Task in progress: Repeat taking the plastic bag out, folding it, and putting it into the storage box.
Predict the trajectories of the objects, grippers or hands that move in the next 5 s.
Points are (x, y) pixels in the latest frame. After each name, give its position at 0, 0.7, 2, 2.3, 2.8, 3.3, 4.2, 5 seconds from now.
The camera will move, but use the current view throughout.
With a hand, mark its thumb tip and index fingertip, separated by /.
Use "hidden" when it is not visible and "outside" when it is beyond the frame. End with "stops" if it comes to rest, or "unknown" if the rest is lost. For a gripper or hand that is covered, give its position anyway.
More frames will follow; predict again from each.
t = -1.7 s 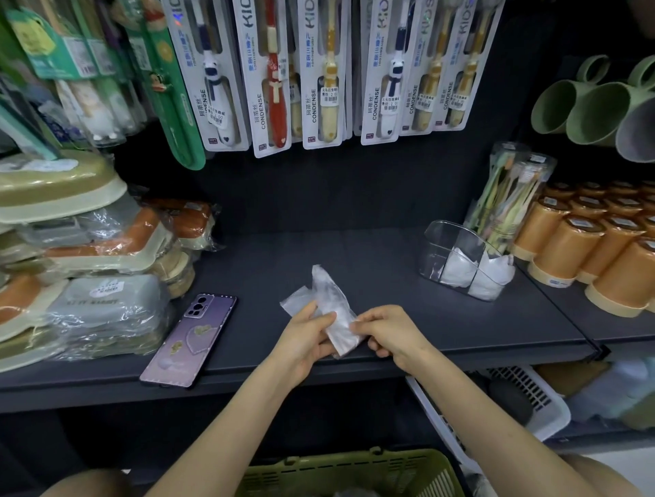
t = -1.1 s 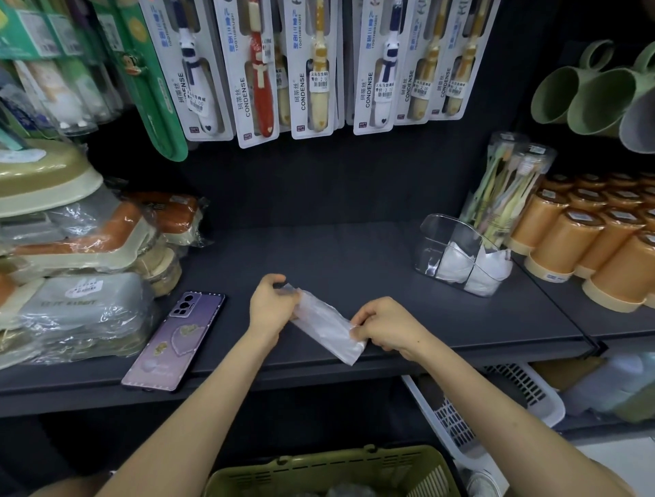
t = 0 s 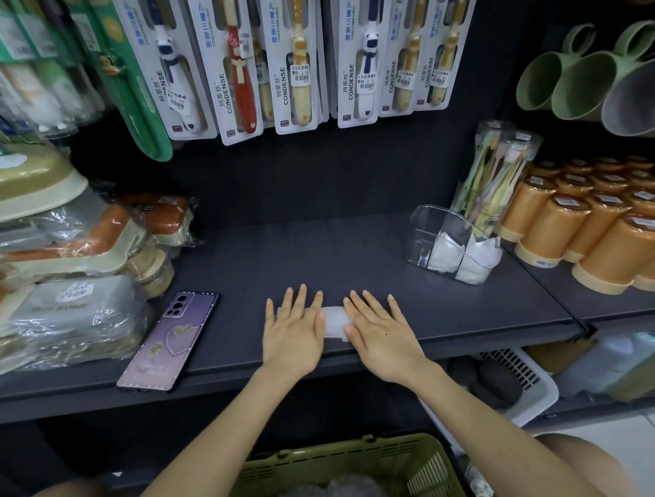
folded translucent plastic bag: (334, 322) (337, 322) (348, 320) (345, 325) (351, 313) (361, 332) (443, 279) (453, 234)
left hand: (322, 308)/(318, 284) (327, 325)/(329, 292) (348, 320)/(355, 310) (345, 321)/(351, 310) (341, 316)/(348, 304) (358, 325)/(356, 313) (425, 289)/(420, 289) (428, 230)/(433, 220)
right hand: (357, 326)/(347, 292) (351, 326)/(346, 292) (366, 279)/(362, 282) (352, 317)/(345, 312) (358, 310)/(350, 300) (395, 310)/(374, 286) (452, 261)/(448, 249) (459, 229)/(469, 240)

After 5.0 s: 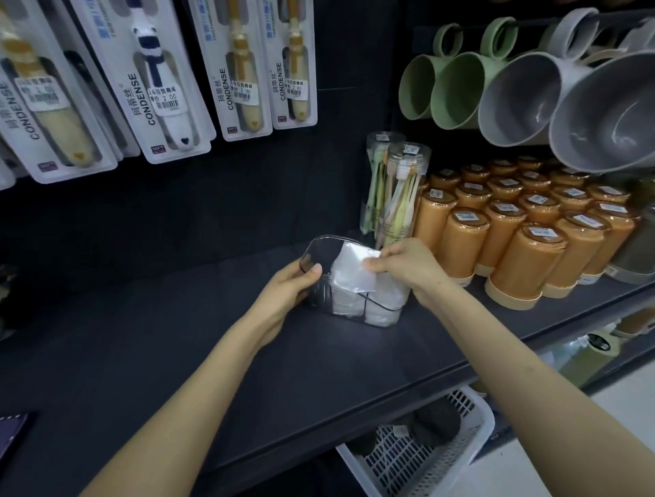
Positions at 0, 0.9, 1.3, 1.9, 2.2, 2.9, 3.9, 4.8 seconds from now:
folded translucent plastic bag: (354, 268) (343, 305) (347, 303) (347, 304) (349, 304) (354, 295) stops
clear plastic storage box: (354, 284) (338, 303) (339, 301) (339, 299) (340, 298) (357, 289) stops
left hand: (323, 269)/(325, 258) (309, 328)/(298, 287) (308, 327)/(301, 290) (309, 326)/(305, 288) (309, 321)/(305, 282) (325, 276)/(325, 279) outside outside
right hand: (360, 262)/(373, 272) (360, 303)/(362, 279) (337, 308)/(360, 300) (338, 326)/(360, 298) (348, 321)/(367, 294) (396, 318)/(401, 315) outside outside

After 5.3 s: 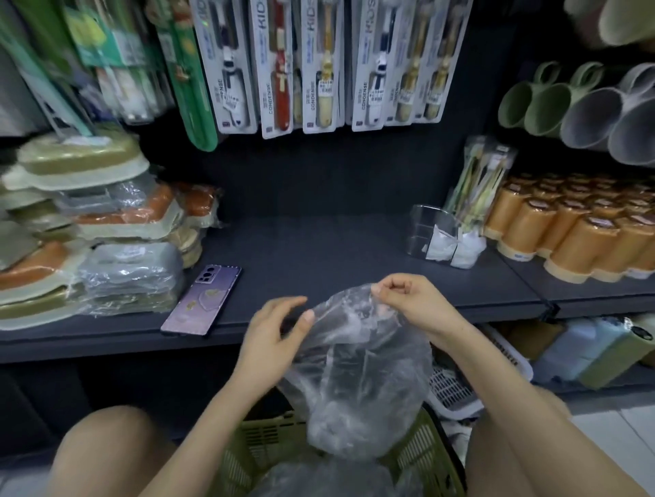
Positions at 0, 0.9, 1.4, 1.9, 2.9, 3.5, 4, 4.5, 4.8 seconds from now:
translucent plastic bag with handles: (356, 369) (338, 324) (322, 328) (302, 339) (272, 307) (272, 300) (276, 302) (273, 311) (291, 303)
left hand: (314, 309)/(311, 303) (309, 287)/(310, 294) (284, 294)/(277, 295) (301, 258)/(298, 241) (251, 222)/(249, 224) (200, 221)/(196, 225) (204, 226)/(203, 232) (201, 238)/(201, 240) (221, 231)/(222, 235)
right hand: (369, 286)/(374, 301) (351, 285)/(361, 270) (384, 256)/(399, 285) (356, 242)/(373, 272) (330, 304)/(340, 308) (392, 289)/(403, 298) (396, 287)/(405, 285) (382, 282)/(389, 284) (405, 255)/(411, 248)

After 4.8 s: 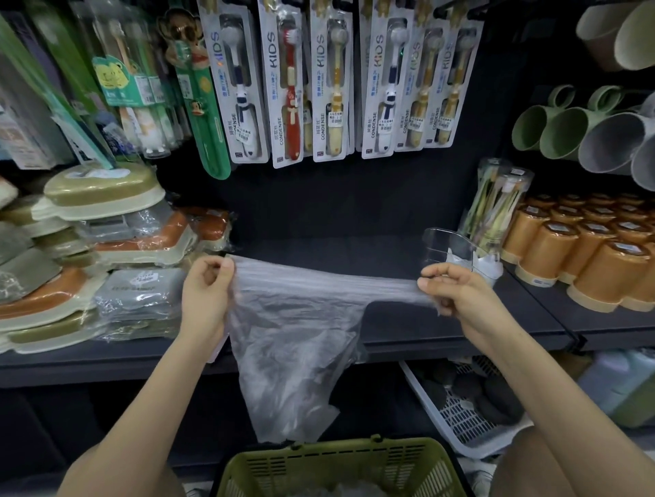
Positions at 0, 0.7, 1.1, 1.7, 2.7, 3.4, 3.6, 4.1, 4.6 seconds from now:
translucent plastic bag with handles: (299, 333) (332, 297) (338, 294) (341, 291) (343, 299) (347, 292) (346, 299) (341, 312) (339, 308)
left hand: (230, 258)/(231, 263) (286, 241)/(288, 256) (302, 305)/(300, 315) (292, 303)/(292, 305) (272, 315)/(275, 312) (266, 316)/(269, 312) (277, 315)/(274, 313) (319, 320)/(305, 303) (325, 320)/(309, 291)
right hand: (416, 284)/(422, 277) (346, 313)/(347, 294) (348, 305)/(351, 289) (354, 328)/(367, 306) (418, 336)/(420, 329) (439, 307)/(441, 303) (445, 321)/(446, 319) (440, 320)/(441, 315) (359, 322)/(358, 312)

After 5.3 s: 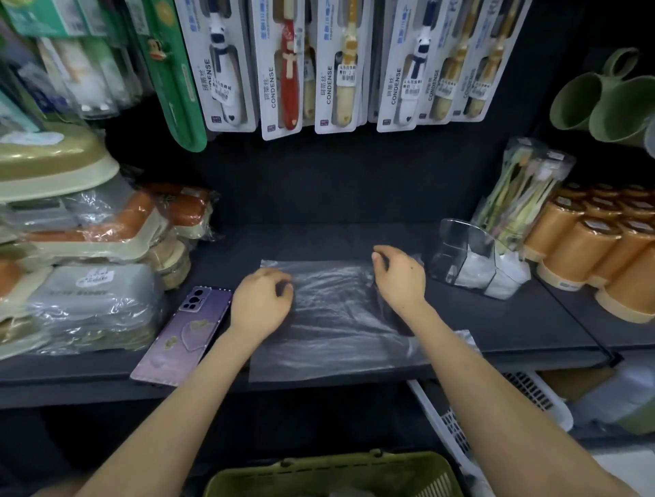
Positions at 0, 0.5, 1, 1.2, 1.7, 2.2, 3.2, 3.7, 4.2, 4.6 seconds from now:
translucent plastic bag with handles: (333, 320) (336, 318) (322, 319) (330, 317) (322, 307) (332, 316) (329, 339) (335, 339) (342, 341) (342, 337)
left hand: (287, 282)/(288, 273) (312, 285)/(293, 260) (308, 285)/(292, 259) (306, 282)/(287, 254) (311, 353)/(305, 336) (288, 350)/(296, 343) (272, 323)/(264, 299) (279, 332)/(275, 322) (306, 342)/(284, 301) (312, 331)/(294, 299)
right hand: (377, 251)/(375, 244) (365, 274)/(363, 257) (325, 286)/(328, 268) (355, 287)/(357, 264) (344, 322)/(338, 294) (350, 354)/(349, 309) (324, 315)/(331, 319) (320, 319)/(327, 322) (336, 310)/(334, 313) (345, 302)/(337, 310)

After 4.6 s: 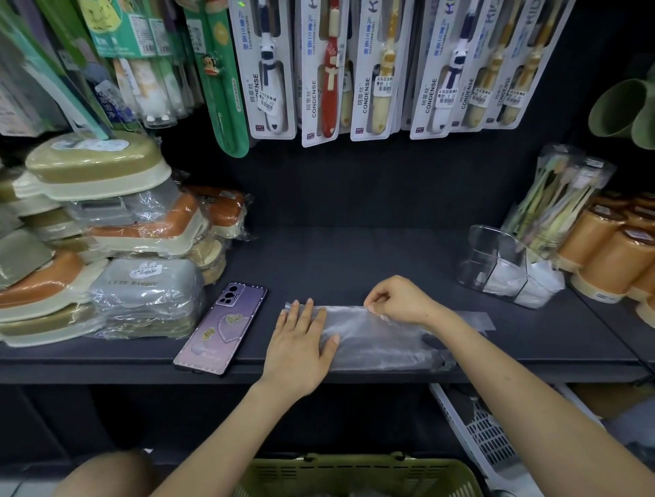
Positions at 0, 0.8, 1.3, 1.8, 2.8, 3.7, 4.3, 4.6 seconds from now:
translucent plastic bag with handles: (368, 338) (381, 342) (372, 341) (372, 330) (358, 320) (366, 322) (383, 325) (389, 331)
left hand: (340, 330)/(322, 299) (341, 339)/(330, 299) (343, 339)/(330, 299) (317, 324)/(320, 331) (293, 301)/(285, 288) (352, 321)/(340, 291) stops
right hand: (372, 304)/(364, 311) (453, 322)/(458, 300) (395, 385)/(401, 336) (402, 341)/(404, 348) (391, 309)/(399, 317) (383, 304)/(377, 295) (459, 309)/(464, 289) (464, 348)/(470, 359)

